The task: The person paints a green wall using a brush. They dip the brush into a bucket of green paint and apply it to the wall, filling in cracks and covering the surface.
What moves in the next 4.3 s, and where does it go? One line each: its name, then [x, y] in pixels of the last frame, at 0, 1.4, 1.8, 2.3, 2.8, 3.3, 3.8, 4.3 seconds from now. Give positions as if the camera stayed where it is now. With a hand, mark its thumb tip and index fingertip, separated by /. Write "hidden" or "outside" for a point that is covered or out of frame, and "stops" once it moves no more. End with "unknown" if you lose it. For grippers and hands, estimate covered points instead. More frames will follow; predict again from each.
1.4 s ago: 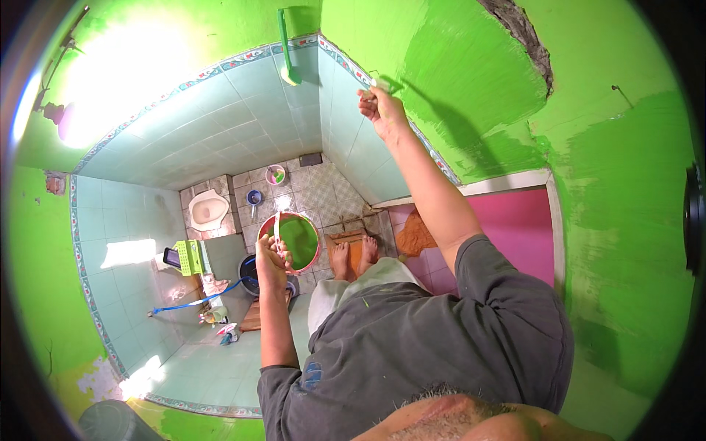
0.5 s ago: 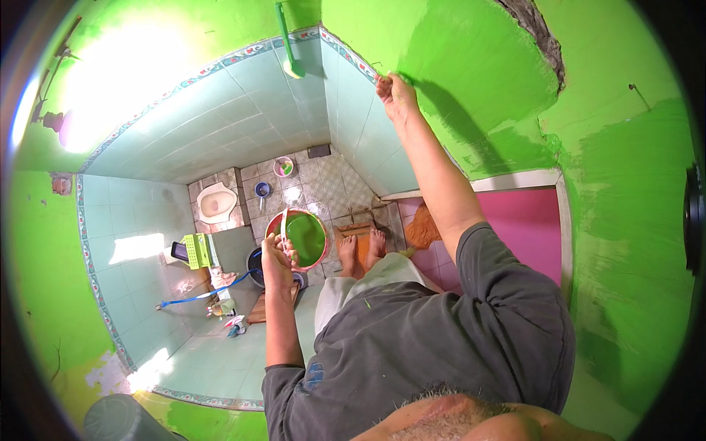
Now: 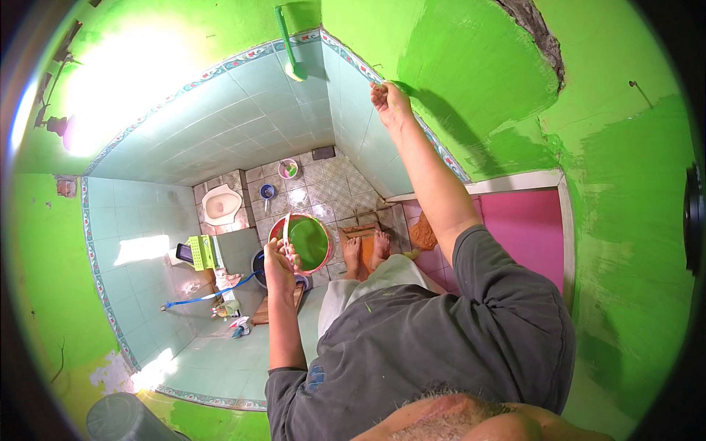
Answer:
red bucket of green paint: [301, 243] [297, 242] [299, 240] [302, 240] [302, 240] [304, 237] [314, 235] [335, 217]
paintbrush with pale handle: [387, 87] [382, 90] [413, 9] [394, 104] [446, 27] [412, 128] [488, 93] [410, 198]
left hand: [273, 238]/[284, 241] [271, 234]/[281, 239] [272, 233]/[285, 234] [274, 231]/[283, 235] [274, 228]/[286, 231] [276, 224]/[286, 229] [286, 216]/[298, 221] [310, 188]/[324, 195]
right hand: [383, 81]/[378, 85] [371, 92]/[367, 98] [405, 14]/[397, 25] [384, 108]/[380, 114] [435, 37]/[432, 42] [403, 131]/[397, 143] [477, 107]/[471, 106] [428, 214]/[426, 209]

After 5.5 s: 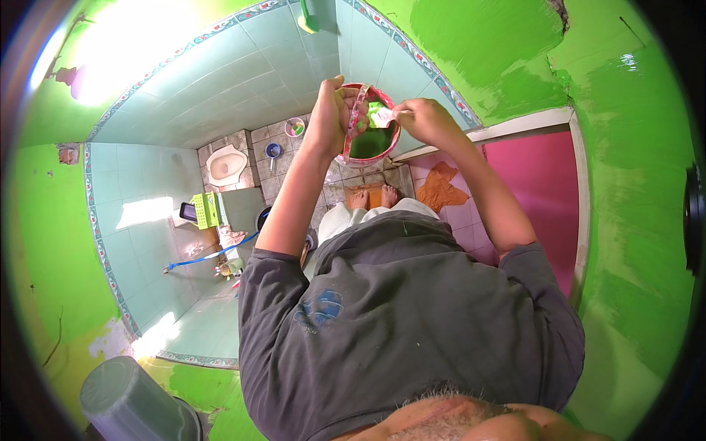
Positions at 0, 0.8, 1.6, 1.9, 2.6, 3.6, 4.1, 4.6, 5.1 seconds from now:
red bucket of green paint: [364, 123] [372, 117] [389, 127] [369, 136] [357, 145] [315, 168] [302, 167] [310, 166] [303, 169]
paintbrush with pale handle: [385, 116] [395, 131] [507, 86] [504, 81] [464, 105] outside outside outside outside
left hand: [338, 79]/[367, 94] [345, 67]/[371, 81] [368, 81]/[392, 96] [346, 96]/[367, 110] [333, 111]/[350, 124] [291, 151]/[305, 156] [277, 158]/[290, 162] stops
right hand: [397, 113]/[400, 112] [408, 142]/[399, 143] [495, 96]/[496, 96] [491, 94]/[492, 94] [452, 113]/[450, 119] outside outside outside outside

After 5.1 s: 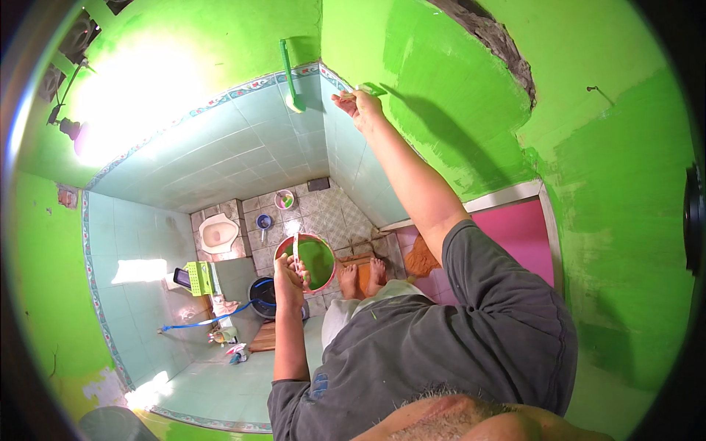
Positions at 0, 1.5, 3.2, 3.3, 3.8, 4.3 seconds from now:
paintbrush with pale handle: [360, 93] [362, 55] [376, 58] [378, 35] [361, 100] [370, 103]
right hand: [353, 89]/[348, 93] [351, 61]/[345, 77] [372, 56]/[364, 58] [368, 40]/[362, 45] [353, 106]/[349, 115] [365, 100]/[360, 104]

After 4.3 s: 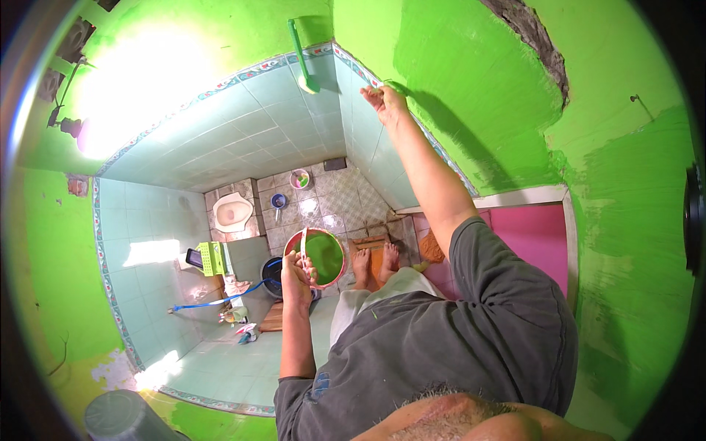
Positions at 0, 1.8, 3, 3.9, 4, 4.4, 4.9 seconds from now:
red bucket of green paint: [316, 258] [317, 255] [320, 244] [333, 230] [334, 230] [334, 226] [325, 219]
paintbrush with pale handle: [386, 88] [388, 78] [360, 173] [334, 214] [335, 214] [354, 211] [355, 214]
left hand: [292, 251]/[302, 255] [295, 251]/[304, 255] [295, 233]/[305, 237] [300, 204]/[329, 206] [300, 203]/[329, 205] [297, 199]/[328, 201] [279, 198]/[308, 198]
right hand: [381, 84]/[375, 89] [377, 85]/[377, 89] [370, 189]/[371, 189] [334, 220]/[336, 217] [337, 216]/[338, 215] [364, 207]/[369, 210] [375, 222]/[369, 225]

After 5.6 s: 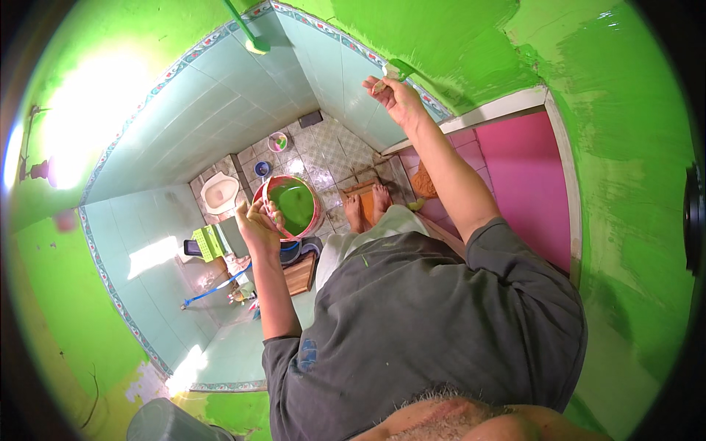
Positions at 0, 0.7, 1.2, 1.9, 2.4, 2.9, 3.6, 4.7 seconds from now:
red bucket of green paint: [289, 206] [290, 195] [297, 203] [294, 202] [299, 202] [302, 199] [304, 197] [306, 194]
paintbrush with pale handle: [388, 75] [395, 61] [391, 59] [373, 65] [397, 51] [409, 66] [416, 98] [429, 102]
left hand: [243, 202]/[266, 197] [250, 196]/[271, 193] [257, 197]/[276, 197] [257, 201]/[275, 199] [261, 200]/[279, 198] [266, 195]/[282, 195] [268, 187]/[285, 187] [270, 181]/[287, 184]
right hand: [385, 77]/[378, 84] [390, 68]/[386, 79] [386, 66]/[379, 76] [367, 68]/[362, 79] [389, 62]/[380, 77] [401, 78]/[396, 94] [413, 102]/[408, 113] [425, 107]/[420, 123]

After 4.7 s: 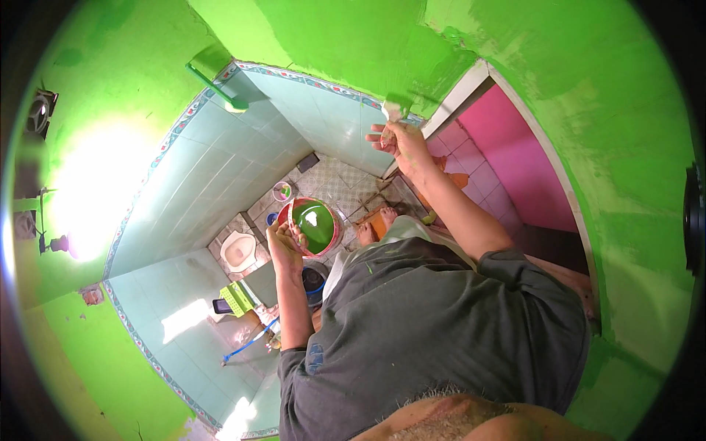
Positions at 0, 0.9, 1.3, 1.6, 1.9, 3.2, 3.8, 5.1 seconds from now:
red bucket of green paint: [309, 227] [298, 236] [275, 229] [263, 223] [263, 224] [259, 228] [278, 265] [281, 257]
paintbrush with pale handle: [392, 114] [319, 144] [296, 208] [275, 215] hidden [267, 140] [258, 49] [253, 35]
left hand: [274, 221]/[290, 221] [267, 230]/[282, 227] [240, 222]/[264, 215] [225, 215]/[251, 207] [223, 208]/[250, 198] [219, 244]/[239, 229] [246, 276]/[262, 266] [251, 270]/[267, 260]
right hand: [390, 119]/[389, 134] [337, 155]/[336, 155] [313, 205]/[307, 199] [277, 215]/[280, 210] [278, 207]/[280, 206] [285, 146]/[282, 151] [249, 53]/[244, 61] [242, 37]/[236, 42]

